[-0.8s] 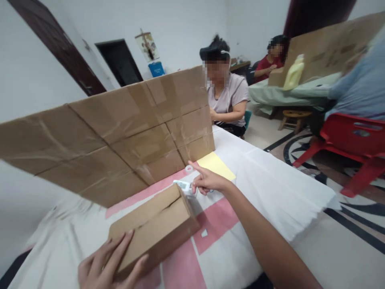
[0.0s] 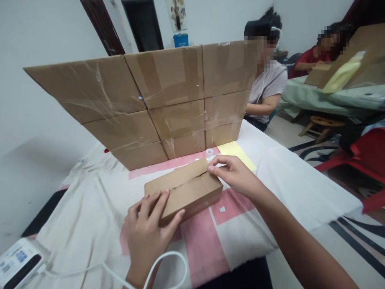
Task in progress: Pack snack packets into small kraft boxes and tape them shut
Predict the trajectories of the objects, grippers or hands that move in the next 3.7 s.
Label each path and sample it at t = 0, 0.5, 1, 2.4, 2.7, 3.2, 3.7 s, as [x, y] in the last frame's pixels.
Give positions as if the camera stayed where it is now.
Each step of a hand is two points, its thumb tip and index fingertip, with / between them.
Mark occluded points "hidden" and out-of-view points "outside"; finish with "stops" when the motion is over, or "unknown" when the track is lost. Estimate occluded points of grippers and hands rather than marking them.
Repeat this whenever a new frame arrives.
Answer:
closed kraft box: [182, 191] [194, 184] [200, 182] [167, 198] [164, 198] stops
left hand: [177, 208]/[167, 192] [177, 209]/[164, 193] [176, 208]/[164, 194] [160, 210]/[153, 192] stops
right hand: [208, 168]/[210, 172] [201, 171]/[205, 151] [201, 175]/[206, 158] [218, 185]/[221, 183] [216, 189]/[219, 188] [212, 186]/[215, 185] [211, 186]/[205, 167]

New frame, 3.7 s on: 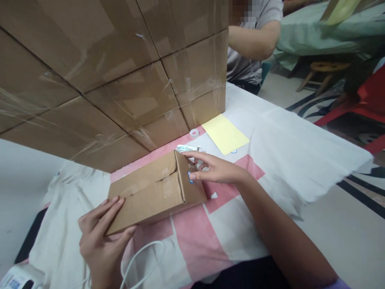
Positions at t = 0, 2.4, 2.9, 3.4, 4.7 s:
closed kraft box: [155, 191] [252, 93] stops
open kraft box: hidden outside outside [15, 142] [78, 243]
red snack packet: [74, 153] [74, 153] [74, 153] [70, 145] outside
small label sticker: [191, 176] [262, 101] stops
left hand: [136, 218]/[120, 201] [18, 207]/[21, 201] [86, 150]/[83, 146] [88, 148]/[84, 147] unknown
right hand: [190, 179]/[181, 156] [171, 152]/[178, 132] [29, 165]/[33, 139] [54, 144]/[62, 122] [145, 167]/[157, 169]

